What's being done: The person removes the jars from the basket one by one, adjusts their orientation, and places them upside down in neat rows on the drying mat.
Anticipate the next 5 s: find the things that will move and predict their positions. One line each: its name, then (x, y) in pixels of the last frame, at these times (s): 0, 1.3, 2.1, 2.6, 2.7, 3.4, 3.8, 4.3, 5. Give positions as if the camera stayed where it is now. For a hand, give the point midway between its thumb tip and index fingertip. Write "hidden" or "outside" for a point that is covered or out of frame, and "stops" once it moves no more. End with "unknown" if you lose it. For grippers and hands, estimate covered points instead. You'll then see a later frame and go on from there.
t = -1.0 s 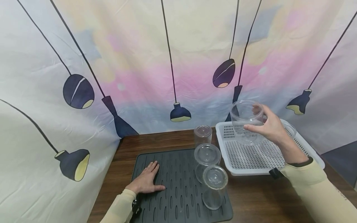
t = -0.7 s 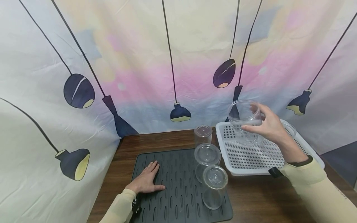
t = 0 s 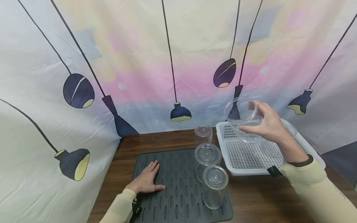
tall clear plastic jar: (244, 120) (240, 117) (235, 118) (231, 118) (230, 119) (225, 122) (222, 123) (221, 124) (218, 126)
right hand: (240, 114) (234, 116) (229, 117) (225, 119) (224, 119) (217, 123) (215, 124) (213, 126) (210, 128)

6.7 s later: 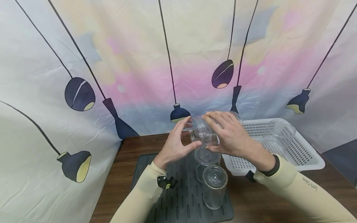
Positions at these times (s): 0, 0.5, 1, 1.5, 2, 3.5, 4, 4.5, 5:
right hand: (200, 134) (200, 135) (199, 135) (201, 134) (208, 128) (222, 122) (222, 124) stops

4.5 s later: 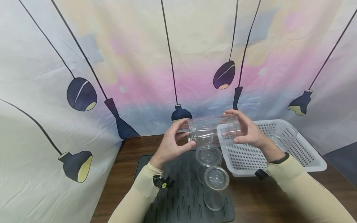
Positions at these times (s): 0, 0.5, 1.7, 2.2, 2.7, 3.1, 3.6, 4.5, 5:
tall clear plastic jar: (215, 131) (215, 131) (218, 129) (218, 128) (219, 128) (219, 128) (216, 127) (202, 125) (190, 126)
left hand: (188, 130) (188, 130) (157, 153) (148, 172) (146, 186) (146, 192) unknown
right hand: (224, 126) (225, 126) (228, 123) (229, 123) (229, 123) (229, 122) (226, 121) (213, 118) (199, 118)

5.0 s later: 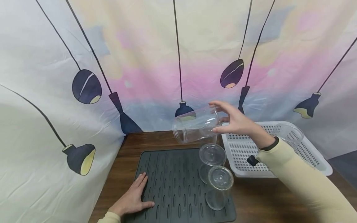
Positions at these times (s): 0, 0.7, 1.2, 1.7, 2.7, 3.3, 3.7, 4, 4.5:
tall clear plastic jar: (196, 125) (188, 131) (184, 134) (180, 139) (176, 145) (175, 148) stops
right hand: (206, 117) (189, 122) (181, 127) (173, 131) (165, 139) (164, 143) stops

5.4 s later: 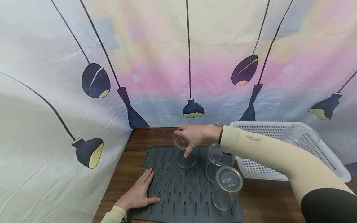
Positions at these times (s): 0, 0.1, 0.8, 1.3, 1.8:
right hand: (173, 144) (173, 144) (175, 134) (193, 113) (214, 105)

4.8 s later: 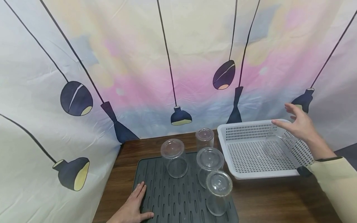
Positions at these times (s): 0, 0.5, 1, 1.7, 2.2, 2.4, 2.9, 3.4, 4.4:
clear plastic jar: (278, 141) (278, 141) (278, 141) (278, 141) (276, 140) (276, 140) (276, 141) (271, 142) (273, 142)
right hand: (277, 111) (279, 112) (278, 117) (276, 123) (278, 126) (279, 127) (277, 131) (271, 138) (270, 137)

